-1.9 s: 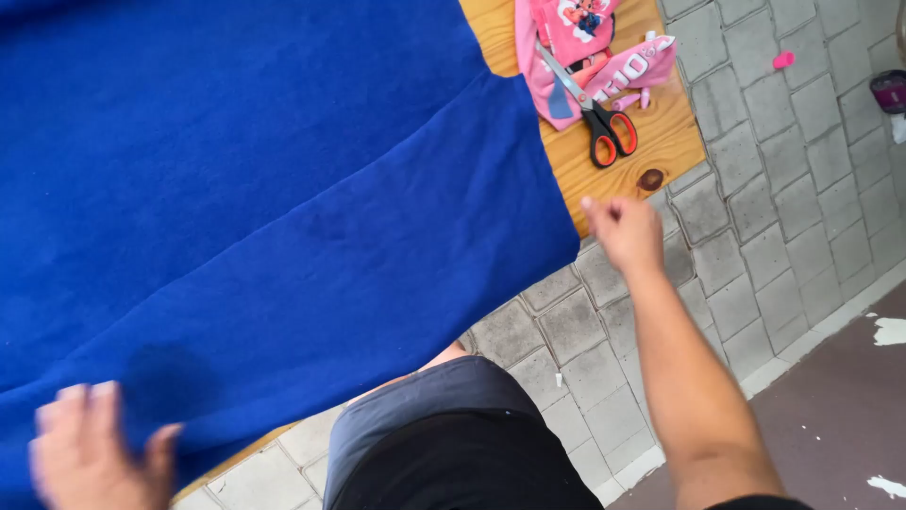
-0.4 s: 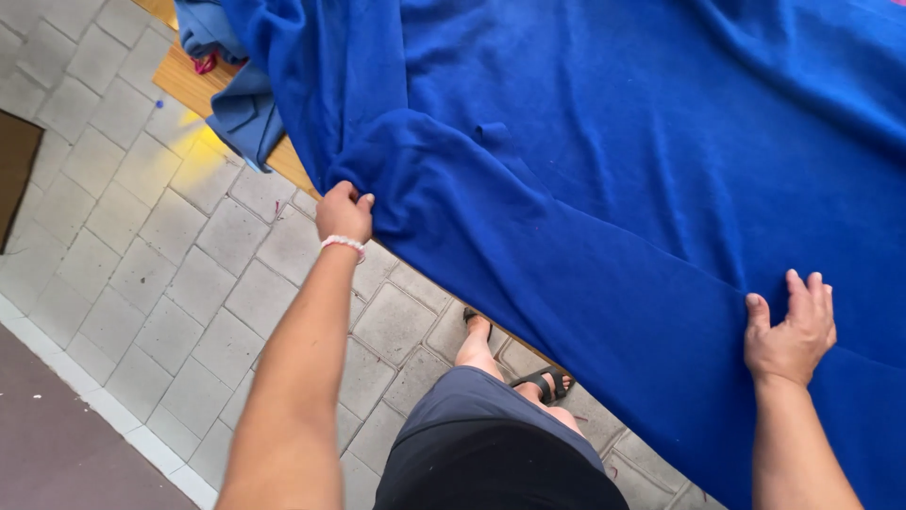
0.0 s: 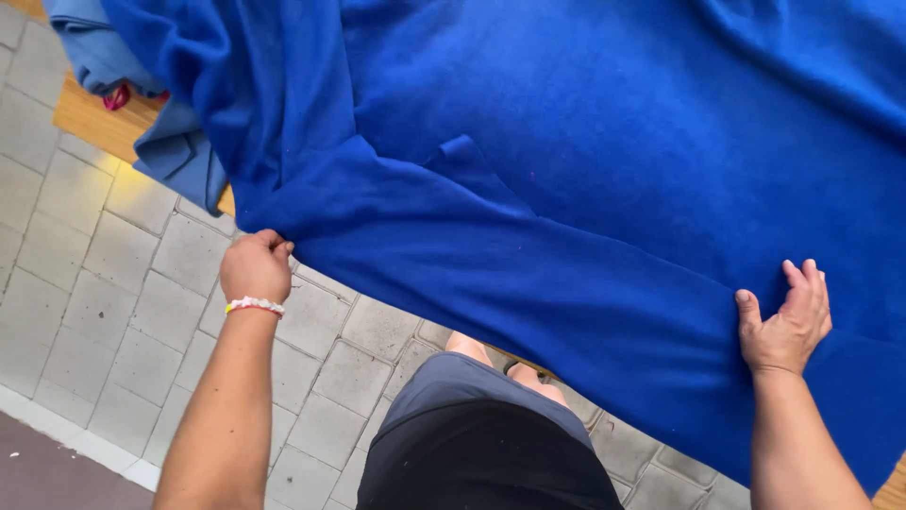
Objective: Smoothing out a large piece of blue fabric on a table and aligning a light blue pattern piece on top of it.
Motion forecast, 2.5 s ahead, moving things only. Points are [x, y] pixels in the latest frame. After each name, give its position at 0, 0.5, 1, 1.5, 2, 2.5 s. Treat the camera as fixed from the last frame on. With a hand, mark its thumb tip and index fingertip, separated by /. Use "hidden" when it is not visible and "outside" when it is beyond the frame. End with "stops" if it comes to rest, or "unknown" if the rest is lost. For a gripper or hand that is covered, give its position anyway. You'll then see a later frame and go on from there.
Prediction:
large royal blue fabric: [552, 184] [535, 192] [523, 213] [523, 213] [523, 213] [549, 225]
left hand: [283, 244]/[284, 250] [458, 164]/[455, 159] [463, 197]/[454, 139] [389, 244]/[340, 180] [330, 262]/[293, 216] [315, 253]/[329, 266]
right hand: [742, 288]/[791, 263] [753, 291]/[793, 269] [753, 289]/[794, 270] [735, 322]/[801, 296] [816, 445]/[892, 461] outside

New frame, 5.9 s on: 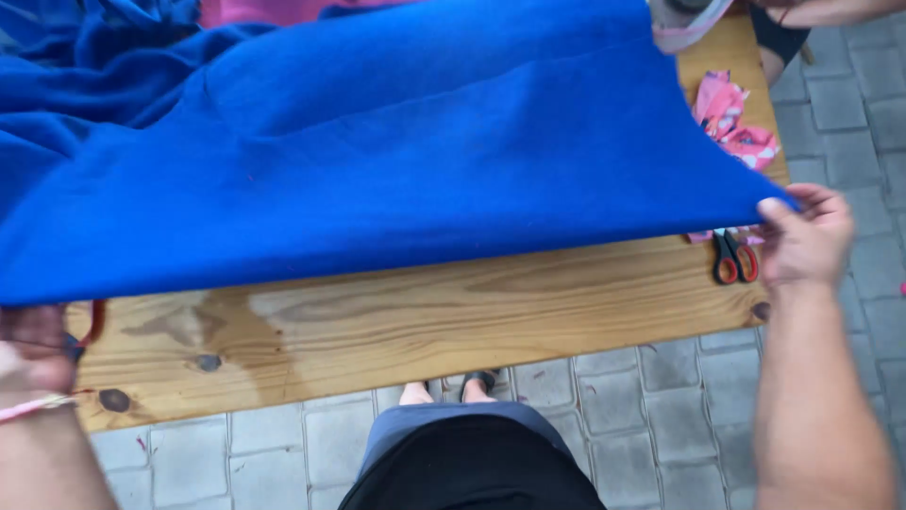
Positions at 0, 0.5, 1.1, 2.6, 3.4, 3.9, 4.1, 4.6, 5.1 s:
large royal blue fabric: [382, 163] [368, 219] [380, 249] [399, 273] [396, 245] [396, 245] [411, 249] stops
right hand: [762, 203]/[801, 185] [691, 309]/[715, 296] [711, 318]/[721, 299] [665, 210]/[677, 196] [556, 292]/[586, 235] [637, 216]/[633, 185] [635, 206]/[633, 204] [594, 306]/[633, 253] [621, 281]/[652, 234]

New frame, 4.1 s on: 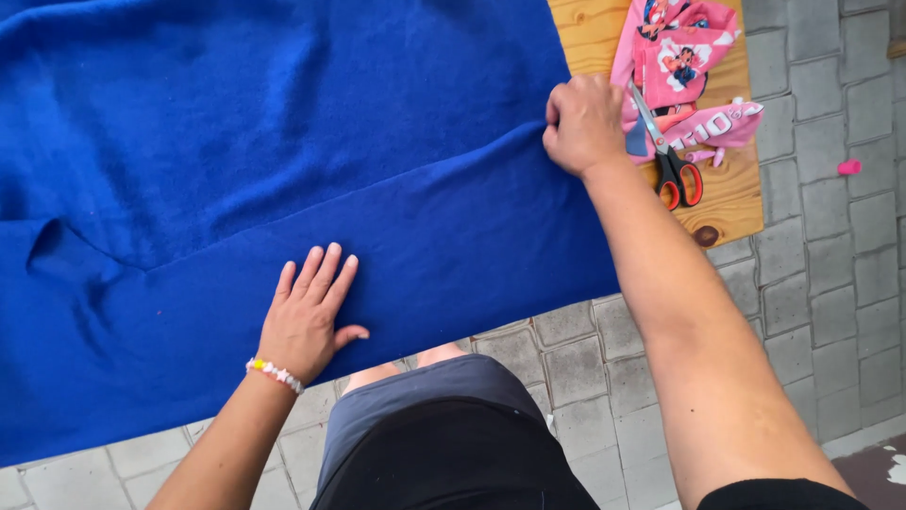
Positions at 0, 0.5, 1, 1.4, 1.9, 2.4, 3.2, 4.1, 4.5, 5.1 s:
large royal blue fabric: [297, 198] [300, 202] [300, 202] [300, 202] [323, 196] [251, 173] [284, 153] [278, 164] stops
left hand: [366, 328]/[347, 257] [376, 312]/[332, 245] [230, 303]/[142, 281] [96, 232]/[33, 194] outside [177, 186]/[90, 111] [12, 362]/outside outside [71, 251]/[18, 191] [183, 347]/[143, 261]
right hand: [557, 119]/[555, 118] [513, 246]/[554, 180] [542, 214]/[576, 154] [516, 87]/[537, 39] outside unknown

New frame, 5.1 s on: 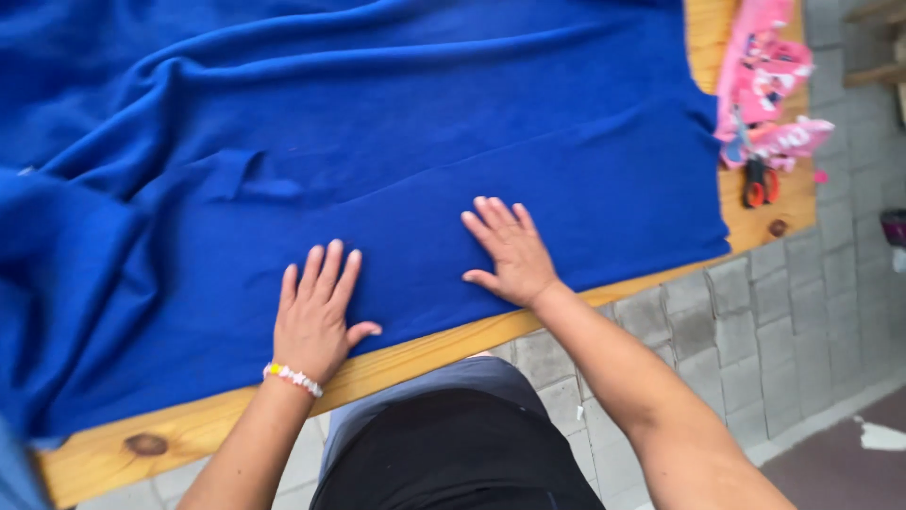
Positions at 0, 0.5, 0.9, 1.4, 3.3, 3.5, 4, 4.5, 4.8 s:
left hand: [379, 328]/[349, 251] [417, 326]/[376, 257] [440, 336]/[401, 271] [445, 330]/[386, 273] [103, 365]/[52, 364] outside outside outside outside
right hand: [463, 281]/[465, 216] [501, 294]/[519, 218] [632, 261]/[667, 207] [668, 259]/[715, 207] unknown

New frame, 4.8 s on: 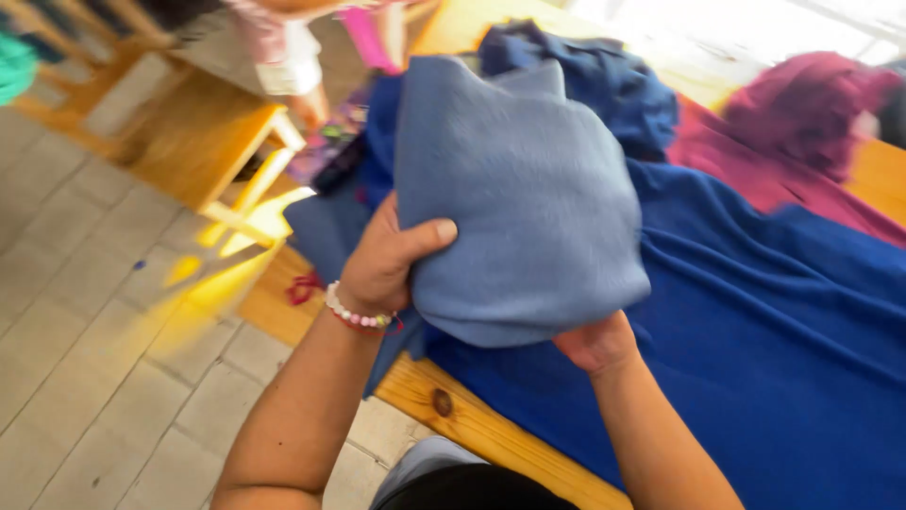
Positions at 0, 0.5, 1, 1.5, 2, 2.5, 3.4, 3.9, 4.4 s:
folded light blue fabric piece: [517, 205] [679, 385] [608, 291] [447, 220] [361, 195] [377, 230] [403, 283] stops
light blue fabric pattern piece: [323, 229] [323, 229] [323, 229] [324, 210] [113, 226] [373, 285] outside outside [683, 453]
left hand: [455, 228]/[443, 175] [653, 386]/[636, 331] [322, 256]/[315, 263] [363, 237]/[347, 234] [125, 291]/[54, 255] unknown
right hand: [557, 295]/[550, 259] [701, 414]/[698, 386] [618, 320]/[616, 287] [445, 248]/[460, 210] [384, 254]/[379, 170] [460, 266]/[419, 274] outside outside outside

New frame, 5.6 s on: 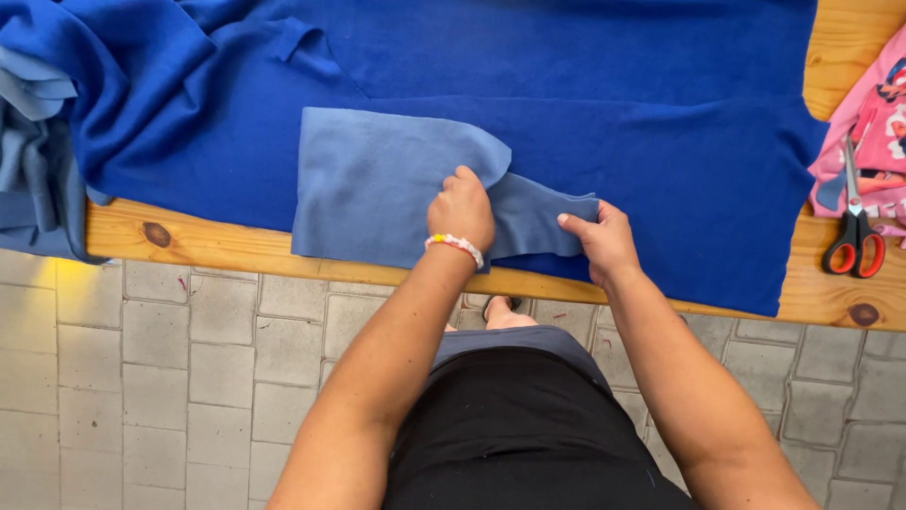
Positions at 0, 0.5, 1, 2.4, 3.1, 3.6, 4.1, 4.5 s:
light blue fabric pattern piece: [418, 191] [358, 191] [362, 174] [534, 216] [536, 202] [518, 194] [526, 192] [501, 192]
left hand: [472, 199]/[464, 189] [180, 178]/[185, 169] outside [308, 139]/[292, 150] [292, 127]/[284, 123] [279, 157]/[251, 174] [293, 173]/[279, 189] [279, 196]/[267, 196]
right hand: [556, 216]/[568, 204] [566, 213]/[575, 205] [746, 185]/[763, 177] [761, 242]/[772, 235] [767, 222]/[782, 207] [762, 234]/[771, 207] [767, 230]/[777, 207] [771, 229]/[786, 221]

